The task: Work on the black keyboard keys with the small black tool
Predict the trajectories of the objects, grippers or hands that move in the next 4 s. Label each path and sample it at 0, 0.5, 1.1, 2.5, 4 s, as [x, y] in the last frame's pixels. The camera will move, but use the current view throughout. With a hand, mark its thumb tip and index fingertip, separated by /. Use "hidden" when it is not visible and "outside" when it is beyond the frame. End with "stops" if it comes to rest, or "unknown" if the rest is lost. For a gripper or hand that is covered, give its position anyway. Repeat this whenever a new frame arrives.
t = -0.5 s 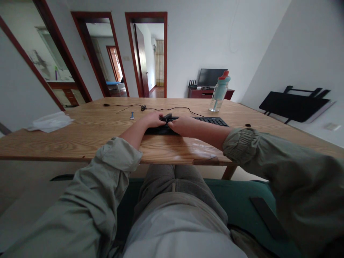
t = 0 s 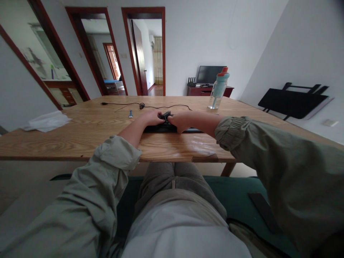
small black multi-tool: [166, 115] [165, 115] [174, 102] [178, 108] [185, 128]
left hand: [165, 122]/[162, 120] [164, 121]/[163, 119] [173, 111]/[172, 113] [165, 126]/[166, 126] [158, 127]/[160, 125]

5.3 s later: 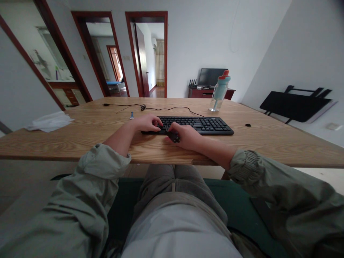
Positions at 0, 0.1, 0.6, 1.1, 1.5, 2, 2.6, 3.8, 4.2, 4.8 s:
small black multi-tool: [173, 136] [168, 141] [157, 126] [162, 133] [157, 132] [154, 132] [141, 125] [166, 127] [163, 132] [167, 141]
left hand: [159, 131]/[161, 128] [159, 131]/[161, 128] [157, 132]/[161, 129] [165, 135]/[167, 128] [164, 132]/[166, 130] [162, 132]/[164, 132] [155, 129]/[156, 129] [173, 132]/[174, 132] [168, 133]/[168, 133] [168, 134]/[170, 134]
right hand: [168, 139]/[169, 133] [165, 143]/[165, 136] [153, 131]/[158, 124] [176, 128]/[171, 126] [186, 124]/[186, 124] [185, 125]/[186, 125] [186, 125]/[186, 126] [186, 123]/[183, 122] [185, 124]/[183, 123] [182, 130]/[179, 128]

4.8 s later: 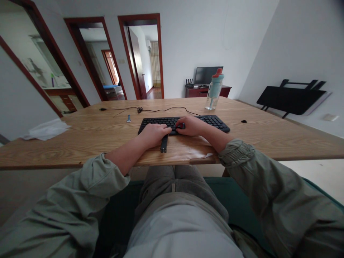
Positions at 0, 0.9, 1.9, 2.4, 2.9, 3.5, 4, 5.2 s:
small black multi-tool: [164, 143] [160, 133] [167, 122] [195, 111] [193, 112] [180, 109] [163, 122] [176, 110]
left hand: [165, 136]/[167, 135] [167, 132]/[171, 128] [167, 125]/[165, 123] [176, 128]/[176, 124] [178, 129]/[179, 125] [168, 127]/[169, 124] [161, 127]/[162, 127] [167, 120]/[168, 120]
right hand: [178, 130]/[175, 128] [176, 122]/[176, 119] [167, 129]/[167, 119] [179, 119]/[180, 120] [178, 121]/[181, 123] [176, 118]/[179, 120] [172, 130]/[172, 125] [170, 120]/[171, 119]

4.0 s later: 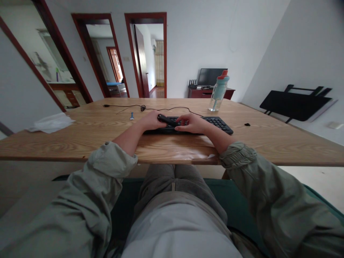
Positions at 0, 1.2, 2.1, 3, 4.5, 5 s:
small black multi-tool: [167, 120] [180, 109] [188, 111] [187, 111] [186, 117] [185, 117]
left hand: [165, 125]/[165, 126] [171, 119]/[172, 119] [181, 132]/[181, 128] [181, 126]/[183, 124] stops
right hand: [175, 129]/[176, 124] [174, 119]/[175, 119] [180, 120]/[180, 118] [181, 118]/[182, 119] [183, 128]/[183, 127] [182, 127]/[179, 125]

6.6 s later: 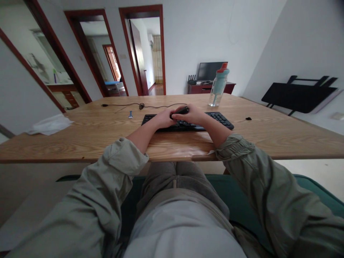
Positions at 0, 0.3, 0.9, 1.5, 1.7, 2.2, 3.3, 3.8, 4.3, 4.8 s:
small black multi-tool: [180, 112] [180, 112] [179, 114] [179, 112] [177, 110] [180, 108] [185, 107] [184, 108] [178, 105] [176, 105]
left hand: [176, 122]/[184, 113] [176, 122]/[178, 115] [172, 122]/[171, 120] [172, 121]/[169, 121] [172, 121]/[169, 122] [179, 122]/[180, 116] [180, 124]/[179, 124] [179, 121]/[182, 120] [178, 118]/[178, 119] [177, 119]/[177, 119]
right hand: [173, 117]/[171, 115] [172, 113]/[173, 115] [178, 123]/[175, 120] [175, 126]/[175, 126] [174, 121]/[173, 121] [175, 107]/[179, 113] [179, 108]/[185, 111] [182, 118]/[181, 118] [179, 126]/[178, 123] [179, 126]/[176, 124]

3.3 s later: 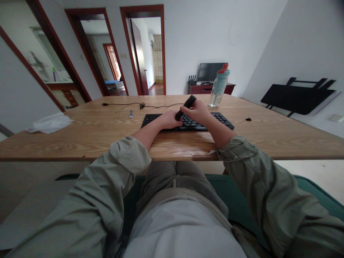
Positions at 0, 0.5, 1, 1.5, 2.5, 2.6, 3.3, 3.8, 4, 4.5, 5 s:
small black multi-tool: [185, 108] [185, 108] [179, 105] [176, 105] [175, 101] [179, 104] [179, 101] [133, 94] [132, 99] [138, 100] [139, 100]
left hand: [181, 124]/[179, 123] [180, 121]/[183, 120] [178, 118]/[178, 119] [177, 119]/[178, 119] [178, 115]/[178, 116] [179, 116]/[179, 115] [186, 107]/[183, 115] [140, 87]/[147, 99] [139, 95]/[142, 107] [146, 99]/[147, 108] [147, 99]/[148, 108]
right hand: [180, 108]/[186, 111] [183, 118]/[182, 118] [180, 126]/[178, 123] [179, 126]/[177, 124] [179, 126]/[177, 123] [179, 126]/[177, 124] [179, 125]/[178, 125] [174, 124]/[173, 119] [169, 128]/[169, 124] [170, 126]/[170, 124] [168, 125]/[168, 122]

